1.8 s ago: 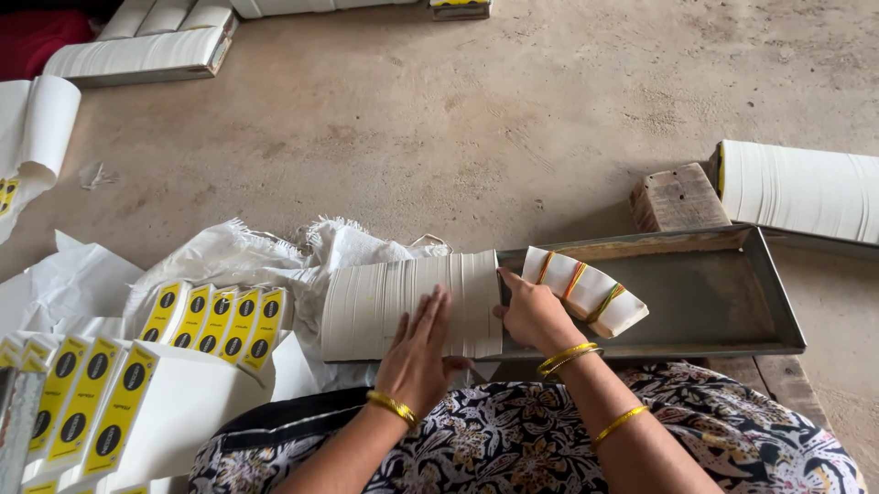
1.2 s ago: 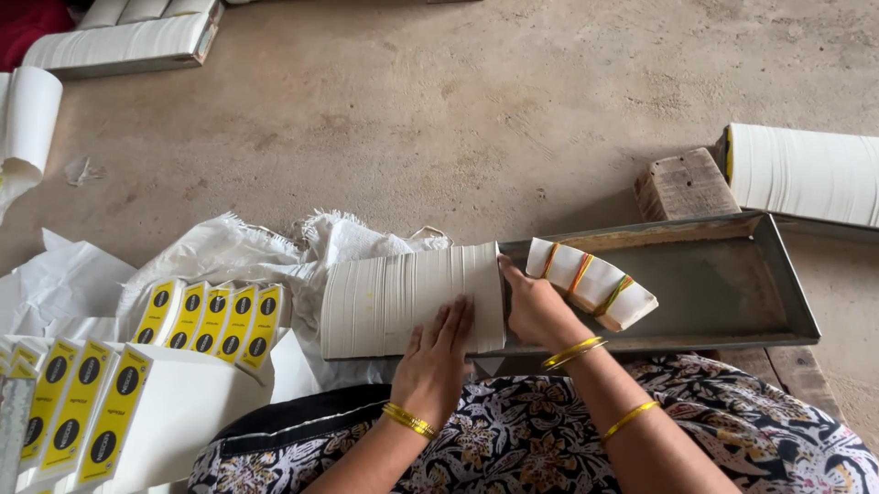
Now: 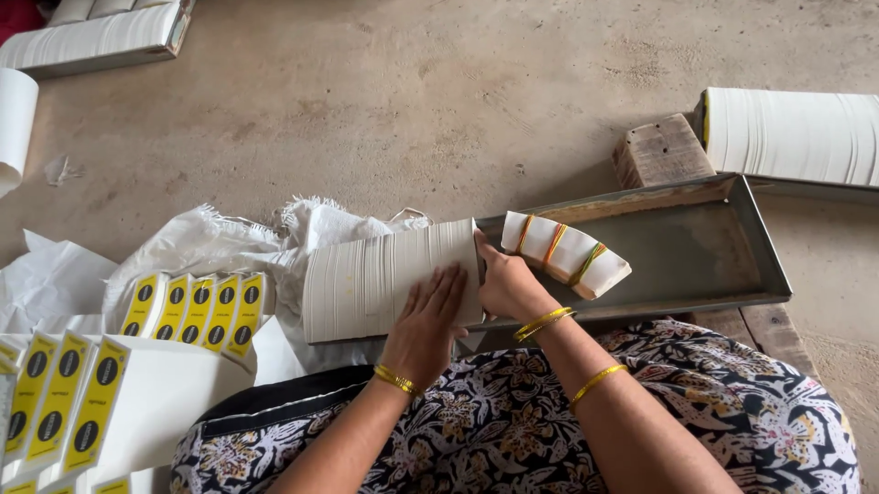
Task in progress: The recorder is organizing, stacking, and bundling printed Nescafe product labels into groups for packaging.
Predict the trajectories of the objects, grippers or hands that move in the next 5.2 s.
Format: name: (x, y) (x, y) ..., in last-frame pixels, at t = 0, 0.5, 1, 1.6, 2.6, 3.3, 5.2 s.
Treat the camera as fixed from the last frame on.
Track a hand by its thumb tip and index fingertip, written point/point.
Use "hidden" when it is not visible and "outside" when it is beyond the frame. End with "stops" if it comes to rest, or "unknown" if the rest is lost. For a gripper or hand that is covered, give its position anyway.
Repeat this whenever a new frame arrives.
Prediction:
rubber-banded white paper bundle: (564, 255) (564, 255) (564, 255) (564, 255) (564, 255) (536, 287) hidden
stack of yellow Nescafe labels: (141, 306) (141, 306) (141, 306) (141, 306) (141, 306) (141, 306) (129, 293)
left hand: (462, 331)/(462, 273) (461, 321)/(452, 262) (445, 294)/(418, 261) (456, 322)/(427, 265) (473, 278)/(433, 218) (364, 280)/(358, 266) (182, 276)/(174, 276)
right hand: (489, 292)/(482, 228) (486, 299)/(479, 236) (481, 293)/(473, 244) (482, 289)/(473, 243) (489, 281)/(481, 242) (526, 318)/(531, 246) unknown

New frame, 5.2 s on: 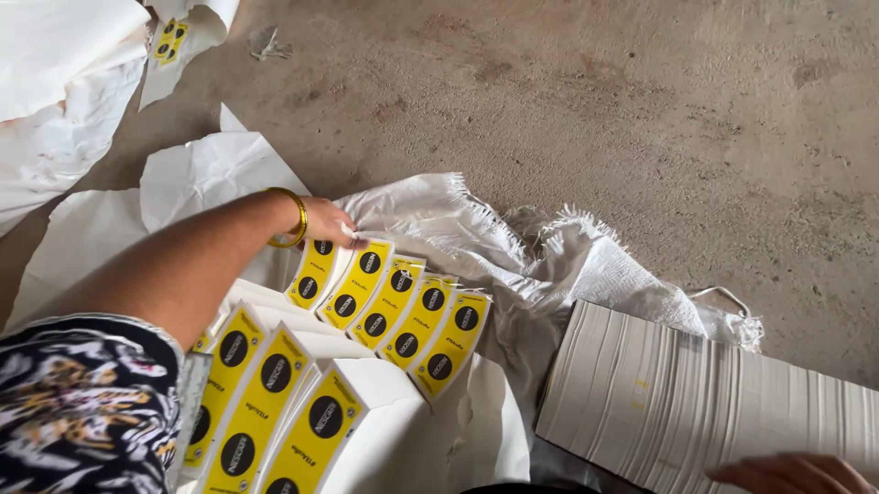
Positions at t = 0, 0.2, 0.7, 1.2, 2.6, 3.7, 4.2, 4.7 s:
stack of yellow Nescafe labels: (316, 269) (333, 266) (334, 266) (341, 260) (315, 261) hidden hidden hidden
left hand: (368, 246)/(353, 235) (350, 275)/(357, 234) (341, 270)/(350, 233) (352, 266)/(368, 227) (269, 229)/(277, 180) outside outside outside

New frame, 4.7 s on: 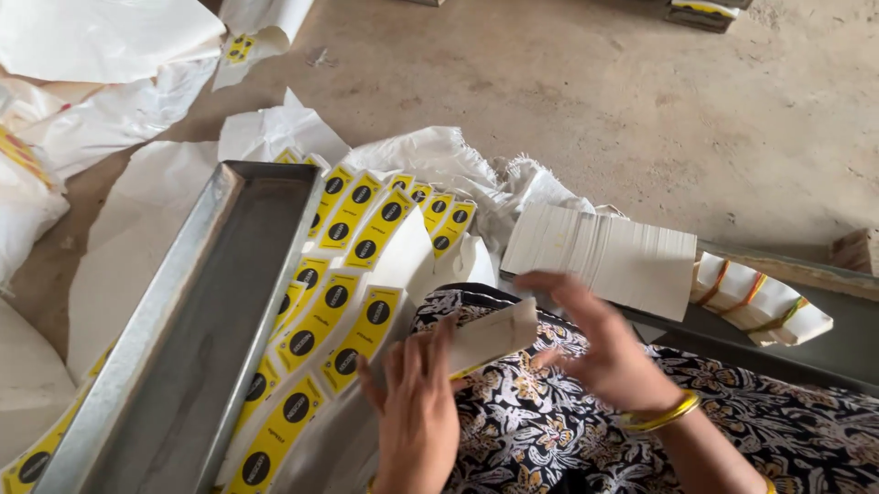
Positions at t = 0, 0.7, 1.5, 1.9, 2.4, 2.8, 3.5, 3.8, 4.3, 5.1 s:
rubber-banded white paper bundle: (760, 302) (760, 302) (760, 302) (760, 302) (760, 302) (760, 302) (760, 302) (789, 299) outside outside
stack of yellow Nescafe labels: (483, 342) (471, 343) (440, 354) (449, 362) (465, 355) (455, 347) (866, 229) outside outside (710, 287)
left hand: (448, 376)/(446, 313) (457, 377)/(445, 308) (360, 392)/(380, 341) (362, 396)/(372, 336) (497, 360)/(446, 300) (408, 364)/(419, 326) (681, 312)/(703, 287) (744, 294)/(793, 277) (724, 301)/(772, 271) (724, 332)/(704, 263)
right hand: (534, 355)/(513, 296) (567, 327)/(525, 262) (466, 370)/(447, 304) (474, 375)/(454, 315) (471, 367)/(477, 321) (461, 372)/(477, 314) (861, 245)/outside outside outside (710, 271)/(726, 254)

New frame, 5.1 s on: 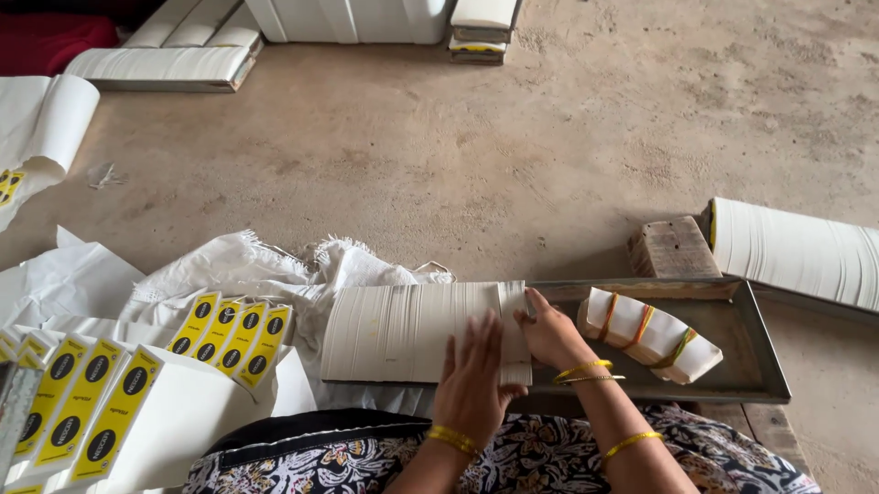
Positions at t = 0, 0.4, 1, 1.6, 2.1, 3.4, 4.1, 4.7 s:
rubber-banded white paper bundle: (648, 333) (648, 333) (648, 333) (648, 333) (648, 333) (648, 333) (648, 333) (602, 336)
stack of yellow Nescafe labels: (514, 333) (505, 334) (504, 319) (506, 320) (505, 318) hidden hidden hidden
left hand: (525, 385)/(490, 319) (520, 378)/(485, 314) (507, 389)/(517, 330) (496, 374)/(517, 344) (492, 372)/(515, 339) (505, 362)/(480, 289) (513, 329)/(498, 277) (511, 329)/(492, 260)
right hand: (516, 312)/(531, 287) (513, 320)/(517, 288) (533, 339)/(517, 285) (517, 323)/(517, 284) (517, 347)/(518, 280) (516, 346)/(514, 288) (514, 344)/(509, 326) (598, 368)/(597, 309)

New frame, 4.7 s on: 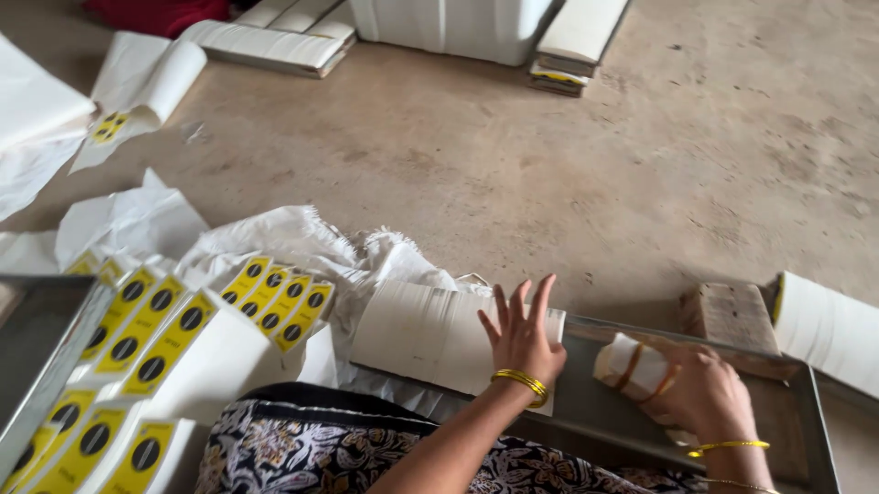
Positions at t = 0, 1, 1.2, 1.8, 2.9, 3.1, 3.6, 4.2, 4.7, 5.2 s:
rubber-banded white paper bundle: (648, 377) (637, 397) stops
wide bunch of yellow Nescafe labels: (295, 309) (299, 302) (306, 298) (310, 291) (317, 275) (353, 311) (381, 391) outside outside outside
small stack of yellow Nescafe labels: hidden hidden hidden hidden hidden hidden (301, 350) outside outside outside
left hand: (554, 349)/(548, 276) (322, 302)/(278, 268) (302, 294)/(273, 272) (307, 305)/(306, 308) (266, 252)/(246, 246) (306, 248)/(296, 263) (283, 355)/(328, 317) outside (364, 432)/(398, 447) (94, 264)/(84, 144)
right hand: (639, 408)/(648, 348) (378, 354)/(373, 337) (338, 290)/(332, 295) (308, 299)/(343, 287) (324, 289)/(329, 282) (364, 326)/(368, 316) (418, 419)/(430, 366) outside outside outside

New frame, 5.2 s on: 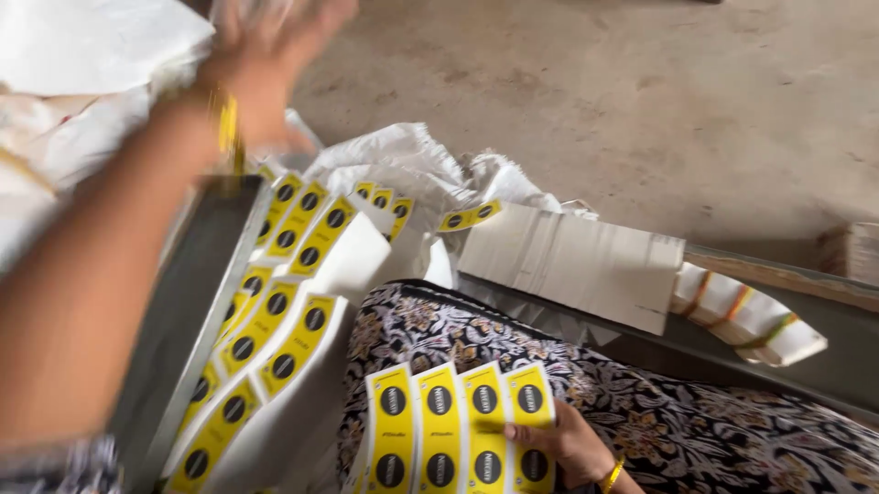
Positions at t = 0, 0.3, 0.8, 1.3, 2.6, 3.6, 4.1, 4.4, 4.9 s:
wide bunch of yellow Nescafe labels: (460, 432) (447, 430) (450, 485) (487, 484) (497, 454) outside stops
small stack of yellow Nescafe labels: (391, 432) (391, 432) (398, 461) outside (267, 415) (364, 387) (362, 387) (365, 385) (370, 381)
left hand: (315, 132)/(319, 22) (379, 427)/(368, 402) (412, 444)/(404, 419) (383, 491)/(409, 456) (268, 396)/(288, 386) (353, 379)/(360, 378) (358, 397)/(371, 363) (295, 437)/(238, 386) (291, 449)/(322, 366)
right hand: (508, 430)/(505, 408) (498, 427)/(495, 406) (515, 449)/(514, 422) (524, 473)/(515, 427) (536, 444)/(533, 437) (457, 391)/(457, 418) (377, 439)/(403, 334) (422, 389)/(384, 354) (415, 388)/(403, 350)

